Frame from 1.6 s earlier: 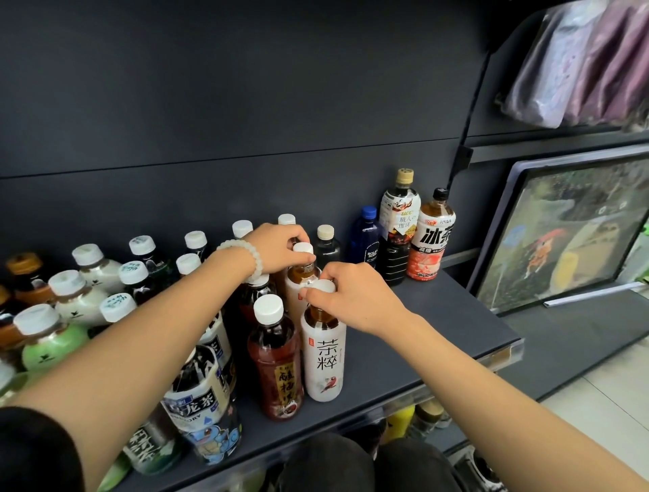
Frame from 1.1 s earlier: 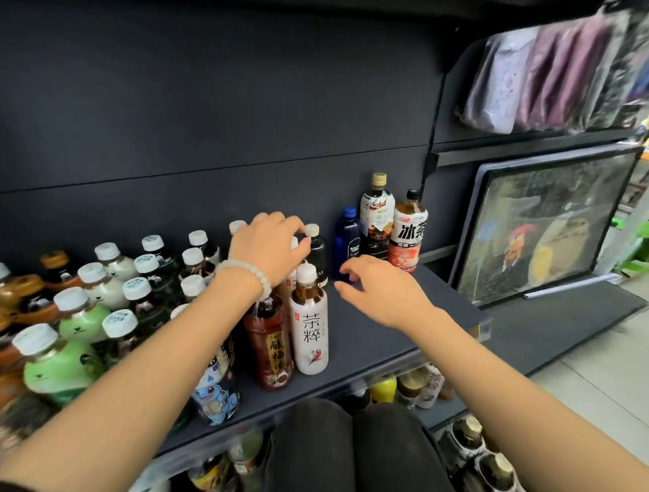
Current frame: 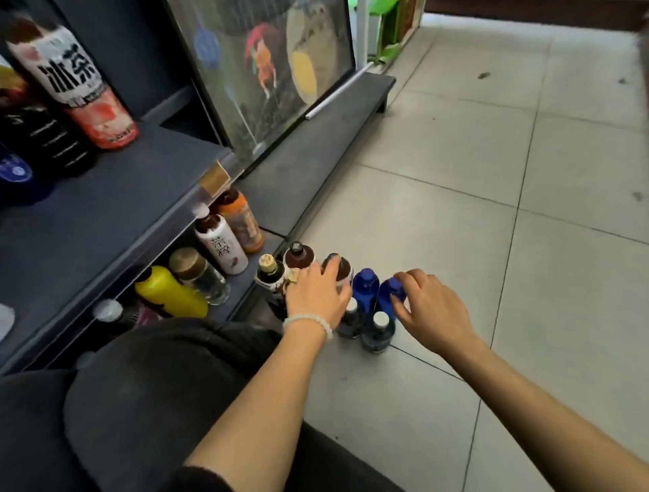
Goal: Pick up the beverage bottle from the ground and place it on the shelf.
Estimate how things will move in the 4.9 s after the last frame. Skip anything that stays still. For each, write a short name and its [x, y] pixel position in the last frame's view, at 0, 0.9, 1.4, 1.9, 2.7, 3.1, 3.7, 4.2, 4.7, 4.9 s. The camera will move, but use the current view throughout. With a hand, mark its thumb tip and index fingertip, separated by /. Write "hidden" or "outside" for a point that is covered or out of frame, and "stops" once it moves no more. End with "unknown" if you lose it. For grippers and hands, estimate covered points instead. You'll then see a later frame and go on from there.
clear Forest Soda bottle: [349, 321] [354, 310] [340, 322] [182, 241] outside outside outside outside stops
clear Forest Soda bottle: [377, 333] [379, 323] [378, 328] [295, 244] outside outside outside outside stops
left hand: [347, 275]/[335, 250] [363, 299]/[353, 296] [354, 305]/[345, 299] [199, 189]/[195, 185] outside outside outside outside [88, 214]/[77, 184] [255, 232]/[243, 209]
right hand: [393, 294]/[397, 277] [369, 322]/[374, 313] [373, 312]/[384, 306] [267, 205]/[288, 191] outside outside outside outside [172, 199]/[180, 164] [310, 222]/[318, 192]

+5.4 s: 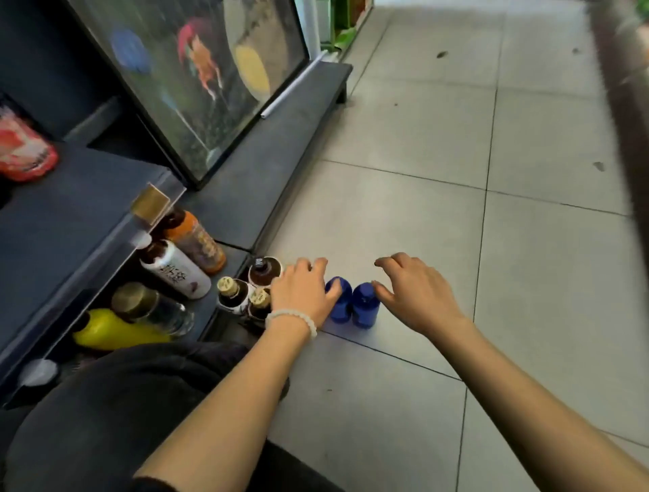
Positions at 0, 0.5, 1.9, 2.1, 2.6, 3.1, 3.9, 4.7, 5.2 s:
blue soda bottle: [341, 300] [352, 304] outside outside outside outside outside outside outside
blue soda bottle: [365, 305] [370, 301] [159, 235] [11, 220] outside outside outside outside outside
left hand: [337, 276]/[323, 258] [348, 281]/[338, 274] outside outside outside outside outside outside outside
right hand: [374, 276]/[375, 254] [359, 293]/[364, 281] [49, 166]/[77, 144] outside outside outside outside outside outside

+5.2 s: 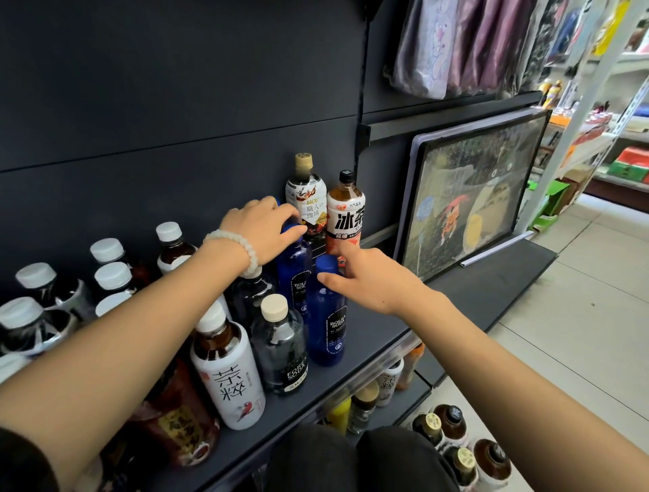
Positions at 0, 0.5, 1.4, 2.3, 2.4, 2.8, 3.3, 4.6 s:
gold-capped black coffee bottle: [427, 428] [427, 428] [427, 428] [431, 445] [433, 452] [443, 480] [434, 369] [337, 225]
gold-capped black coffee bottle: [459, 466] [459, 466] [459, 466] [450, 475] [456, 483] outside [531, 415] [372, 268]
left hand: [304, 224]/[297, 213] [389, 280]/[354, 257] [478, 440]/[457, 415] [443, 422]/[430, 415] [444, 433]/[433, 425] [461, 442]/[444, 430] [474, 302]/[453, 300] [354, 181]/[344, 182]
right hand: [317, 272]/[328, 252] [423, 320]/[428, 289] [543, 482]/[540, 466] [452, 455]/[463, 449] [458, 465]/[462, 449] [495, 485]/[503, 475] [533, 345]/[553, 347] [358, 201]/[372, 202]

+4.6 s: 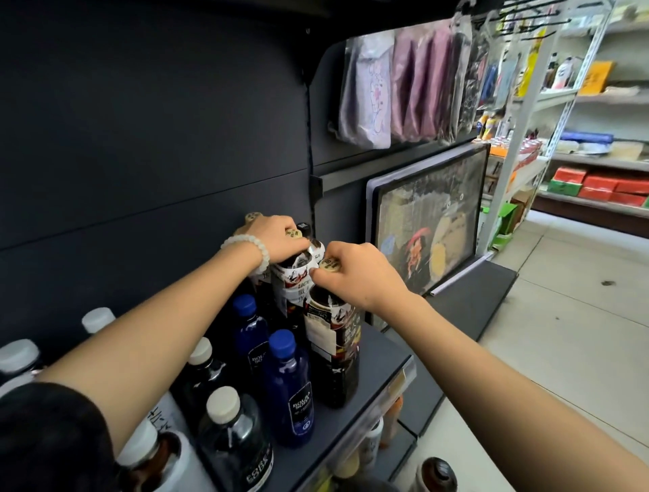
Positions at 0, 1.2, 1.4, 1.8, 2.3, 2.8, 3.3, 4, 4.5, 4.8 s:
gold-capped black coffee bottle: [295, 284] [293, 270] stops
gold-capped black coffee bottle: [333, 337] [321, 330] [324, 324] stops
black-capped iced tea bottle: [437, 490] [437, 490] [437, 490] [437, 490] [437, 490] [437, 490] [445, 485] outside [450, 424] [415, 289]
black-capped iced tea bottle: outside outside outside outside outside outside outside outside outside [485, 359]
left hand: [307, 240]/[298, 240] [291, 225]/[278, 217] [298, 240]/[285, 236] [400, 402]/[373, 373] [496, 482]/[468, 442] [456, 456]/[437, 435] [455, 465]/[439, 456] [475, 476]/[459, 466] [478, 345]/[460, 339] [439, 220]/[422, 218]
right hand: [310, 267]/[326, 266] [306, 258]/[324, 250] [341, 280]/[353, 261] [479, 435]/[487, 391] outside/[557, 463] [498, 485]/[503, 473] outside/[486, 488] outside [525, 395]/[550, 400] [465, 278]/[482, 281]

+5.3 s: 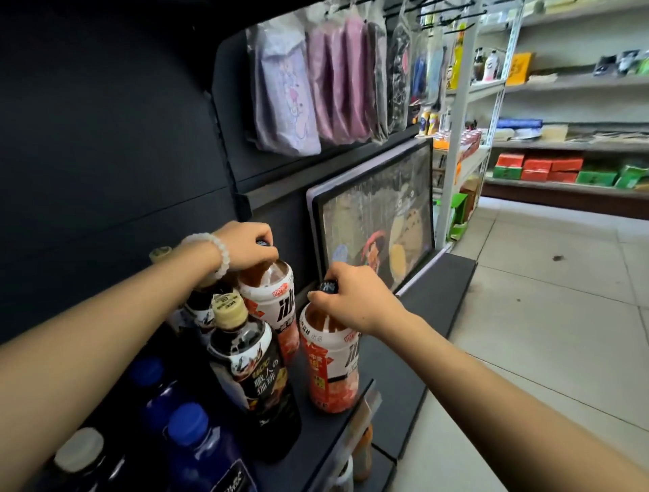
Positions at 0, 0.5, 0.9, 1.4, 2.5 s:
black-capped iced tea bottle: [271, 304] [268, 300] [266, 302] [270, 299] [255, 445]
black-capped iced tea bottle: [331, 352] [311, 352] [308, 350] [309, 354] outside
left hand: [278, 255]/[271, 255] [279, 270]/[271, 266] [279, 278]/[272, 272] [279, 264]/[271, 264] unknown
right hand: [308, 290]/[329, 285] [281, 292]/[303, 290] [277, 291]/[302, 288] [282, 301]/[302, 292] outside

